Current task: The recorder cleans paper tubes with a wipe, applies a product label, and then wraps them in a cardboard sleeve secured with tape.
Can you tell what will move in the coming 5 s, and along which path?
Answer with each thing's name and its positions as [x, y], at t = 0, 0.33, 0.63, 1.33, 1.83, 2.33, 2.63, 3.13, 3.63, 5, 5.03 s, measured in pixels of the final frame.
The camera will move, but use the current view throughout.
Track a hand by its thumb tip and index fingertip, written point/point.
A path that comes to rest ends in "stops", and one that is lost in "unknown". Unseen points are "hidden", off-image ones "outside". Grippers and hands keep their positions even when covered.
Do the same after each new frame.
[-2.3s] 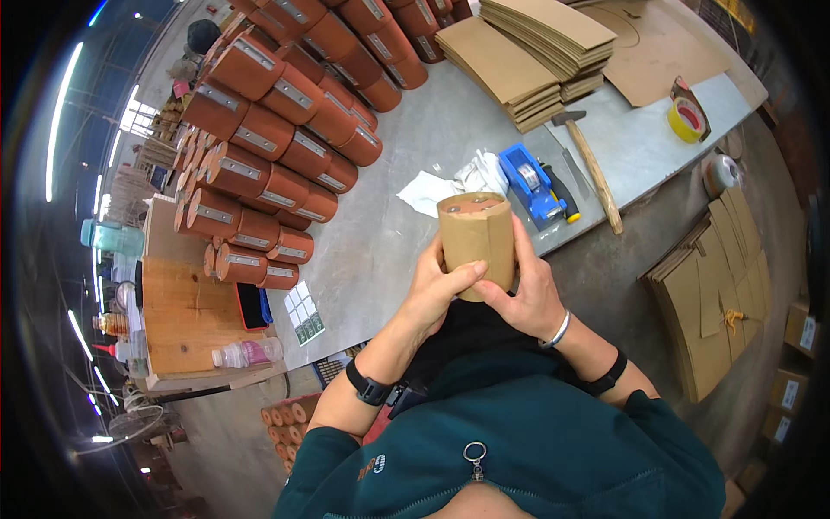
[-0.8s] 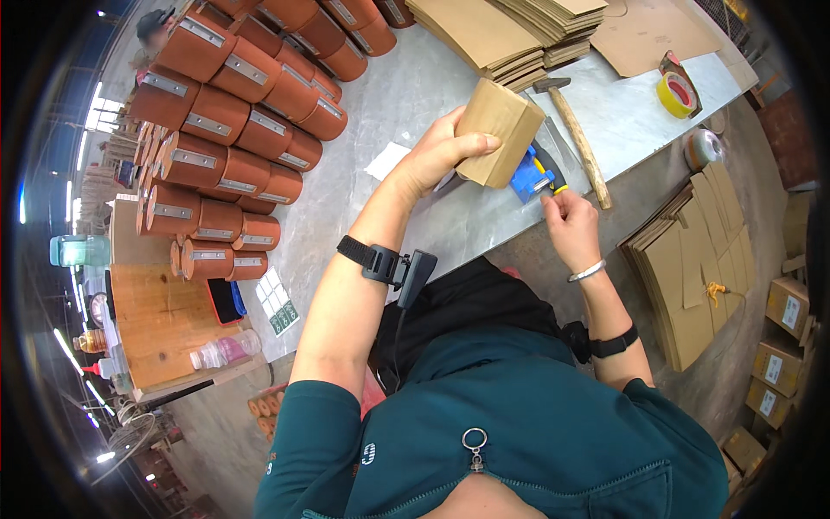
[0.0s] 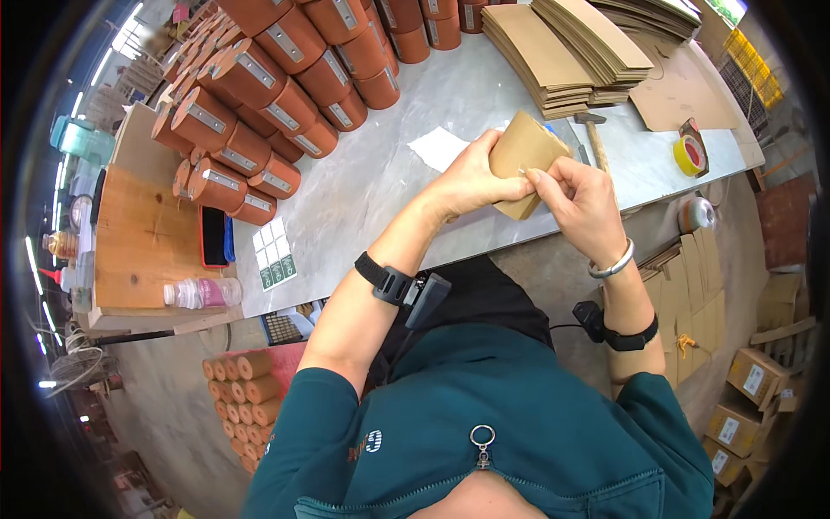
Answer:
terracotta tube wrapped in cardboard: [528, 163] [508, 186] [487, 199] [457, 241] [337, 317] [310, 438] [324, 465] [314, 470] stops
terracotta tube with metal strips: [217, 184] [217, 184] [217, 184] [217, 184] [217, 184] [217, 184] [217, 184] [217, 184] [217, 184] [376, 237] [376, 237]
white wiping cloth: [444, 149] [444, 149] [444, 149] [444, 149] [444, 149] [444, 149] [444, 149] [444, 149] [444, 149] [464, 197] [463, 197]
piece of clear tape: [525, 173] [515, 191] [499, 201] [467, 238] hidden hidden hidden hidden hidden hidden hidden
left hand: [533, 189]/[521, 143] [515, 215]/[510, 165] [495, 202]/[494, 171] [440, 237]/[475, 198] [327, 320]/[359, 263] [307, 439]/[319, 418] [327, 472]/[325, 456] [331, 473]/[324, 459] [253, 282]/[246, 267] [397, 260]/[357, 217] [397, 260]/[357, 217]
right hand: [535, 176]/[549, 191] [517, 192]/[534, 213] [498, 201]/[519, 220] [465, 243]/[491, 194] [377, 307]/[363, 250] [382, 273]/[373, 261] [378, 265]/[374, 253] [388, 242]/[382, 227] [462, 184]/[460, 154] [483, 198]/[498, 181] [478, 200]/[492, 182]

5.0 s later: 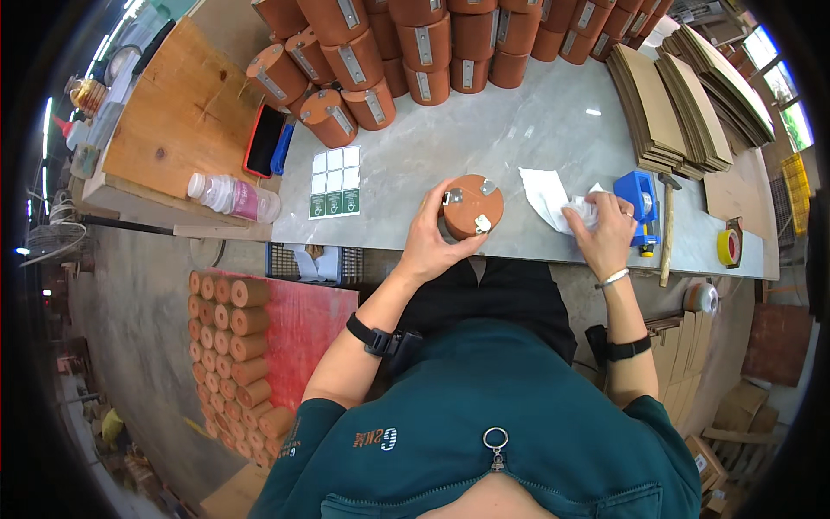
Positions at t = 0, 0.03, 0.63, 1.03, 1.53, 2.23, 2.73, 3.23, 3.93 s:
terracotta tube with metal strips: [472, 208] [471, 208] [445, 206] [474, 207] [463, 216] [457, 200] [434, 195] [459, 225] [459, 218]
white wiping cloth: [564, 204] [562, 203] [462, 201] [557, 204] [460, 166] [526, 220] [428, 246] [452, 190] [491, 162]
left hand: [483, 238]/[458, 180] [483, 237]/[457, 180] [481, 235]/[461, 186] [484, 237]/[456, 178] [483, 233]/[459, 186] [446, 180]/[460, 173] [399, 181]/[443, 175] [421, 183]/[471, 176] [428, 188]/[474, 190]
right hand: [574, 212]/[592, 202] [568, 211]/[586, 201] [475, 234]/[452, 219] [558, 221]/[561, 194] [493, 194]/[487, 181] [538, 225]/[540, 213] [467, 262]/[448, 256] [479, 193]/[468, 172] [507, 170]/[502, 149]

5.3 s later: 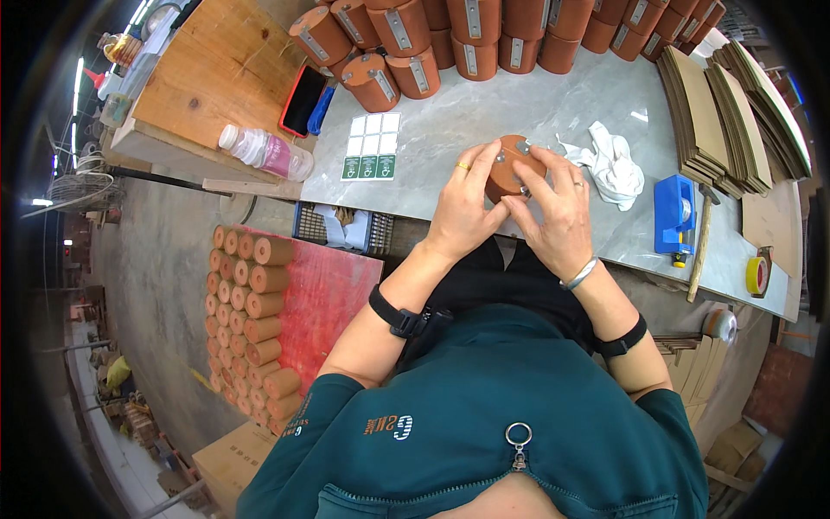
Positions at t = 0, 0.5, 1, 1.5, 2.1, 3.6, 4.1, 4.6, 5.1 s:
terracotta tube with metal strips: [514, 169] [512, 167] [512, 169] [527, 187] [524, 188] [506, 172] [524, 163] stops
white sheet of green labels: [371, 147] [371, 147] [371, 147] [371, 147] [371, 147] [371, 147] [377, 141] [371, 143] [460, 155]
green product label: [385, 166] [385, 166] [385, 166] [385, 166] [385, 166] [385, 166] [385, 166] [386, 168] [484, 201]
left hand: [511, 198]/[498, 142] [515, 197]/[501, 145] [512, 196]/[495, 138] [530, 173]/[518, 153] [491, 160]/[534, 165] [460, 138]/[503, 137] [394, 152]/[359, 134] [384, 152]/[357, 148] [463, 188]/[462, 168]
right hand: [514, 202]/[523, 166] [523, 195]/[527, 168] [514, 194]/[528, 144] [511, 217]/[557, 157] [552, 190]/[553, 159] [501, 206]/[526, 142] [517, 195]/[551, 139] [565, 193]/[597, 153] [520, 179]/[532, 146]

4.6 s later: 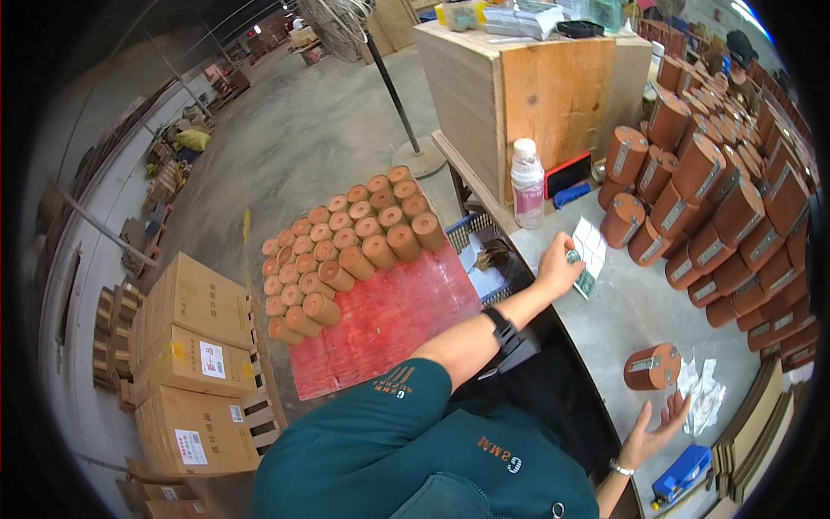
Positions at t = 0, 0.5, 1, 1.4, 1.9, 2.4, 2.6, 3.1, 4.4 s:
terracotta tube with metal strips: [652, 367] [652, 367] [652, 367] [652, 367] [652, 367] [652, 367] [652, 367] [652, 367] [647, 383]
white sheet of green labels: [586, 256] [645, 331] [638, 325] [626, 326] [630, 322] [614, 280] stops
green product label: [586, 284] [640, 371] [646, 363] [636, 364] [648, 361] [681, 374] [661, 364] [643, 358] [659, 401]
left hand: [585, 268]/[573, 247] [626, 350]/[633, 337] [625, 350]/[632, 345] [626, 355]/[630, 348] [618, 347]/[626, 333] [591, 282]/[595, 247] [624, 352]/[619, 338] [628, 355]/[620, 367] [658, 346]/[661, 368]
right hand: [651, 402]/[688, 394] [651, 373]/[673, 361] [623, 377]/[636, 376] [625, 381]/[632, 377] [642, 371]/[644, 372] [680, 385]/[680, 387] [657, 376]/[659, 377] [622, 376]/[635, 374] [663, 400]/[654, 405]

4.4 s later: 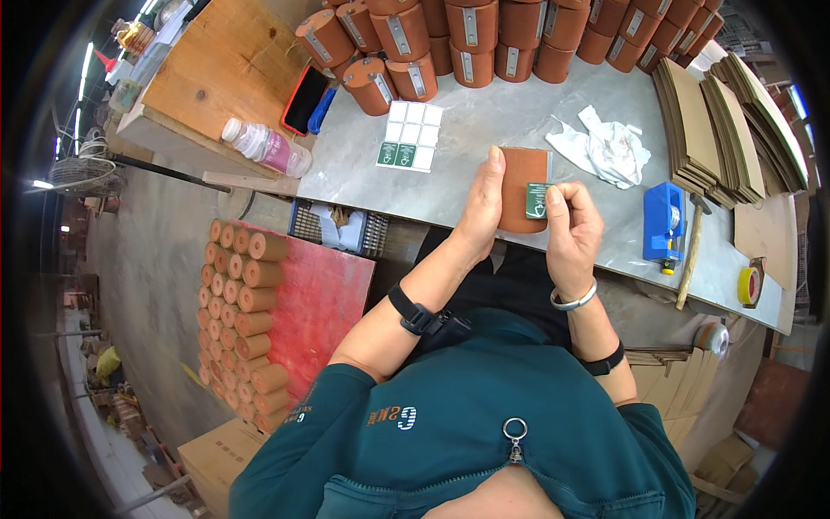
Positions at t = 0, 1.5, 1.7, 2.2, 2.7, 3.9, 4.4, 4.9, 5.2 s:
terracotta tube with metal strips: [523, 189] [516, 177] [516, 180] [560, 222] [489, 215] [490, 203] [513, 174] stops
green product label: [536, 200] [532, 177] [521, 180] [558, 222] [484, 213] [494, 203] hidden hidden hidden
brown cardboard sleeve sheet: hidden hidden hidden [706, 116] [691, 114] [503, 174] [513, 189] stops
left hand: [492, 151]/[528, 162] [520, 160]/[509, 171] [508, 154]/[512, 163] [554, 210]/[562, 200] [473, 225]/[494, 201] [480, 209]/[494, 193] [501, 204]/[507, 141] [504, 205]/[515, 146] [520, 180]/[519, 146]
right hand: [549, 191]/[547, 202] [532, 175]/[541, 188] [537, 170]/[561, 153] [583, 187]/[593, 189] [682, 147]/[702, 154] [553, 269]/[539, 232] [550, 267]/[539, 234] [549, 267]/[538, 235] [550, 257]/[542, 235]

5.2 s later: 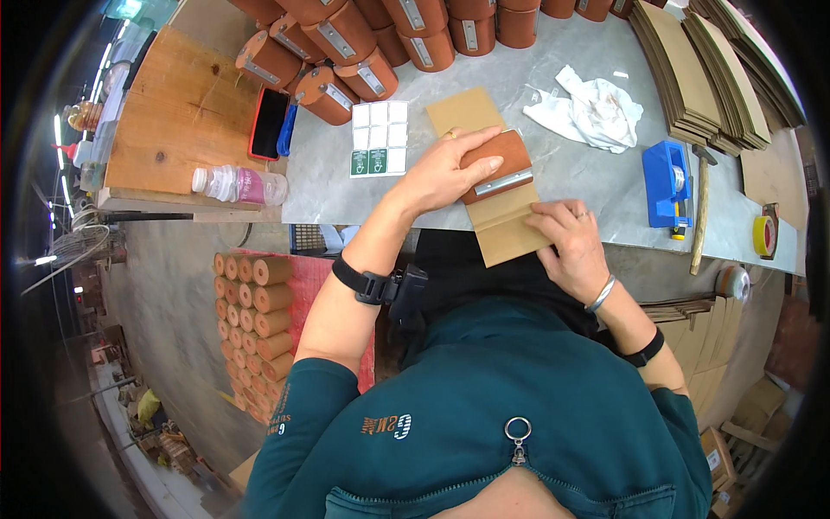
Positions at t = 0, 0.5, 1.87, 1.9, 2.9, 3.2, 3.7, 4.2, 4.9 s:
terracotta tube with metal strips: [495, 166] [492, 152] [483, 174] [483, 173] [498, 183] [509, 200] [508, 171] [506, 174] [498, 170]
white wiping cloth: [587, 110] [587, 110] [587, 110] [587, 110] [587, 110] [587, 110] [587, 110] [587, 110] [563, 115]
brown cardboard sleeve sheet: [489, 182] [475, 152] [460, 152] [460, 151] [488, 189] [502, 206] [501, 201] [502, 205] [495, 203]
left hand: [500, 167]/[495, 127] [493, 150]/[496, 132] [478, 144]/[489, 150] [471, 140]/[481, 145] [493, 180]/[499, 171] [522, 203]/[517, 176] [528, 212]/[488, 148] [522, 217]/[491, 152] [515, 206]/[484, 149]
right hand: [547, 242]/[535, 222] [515, 166]/[521, 154] [482, 218]/[480, 157] [482, 212]/[480, 150] [499, 138]/[508, 157] [523, 155]/[519, 171] [489, 216]/[505, 144] [490, 213]/[506, 148] [580, 124]/[585, 110]

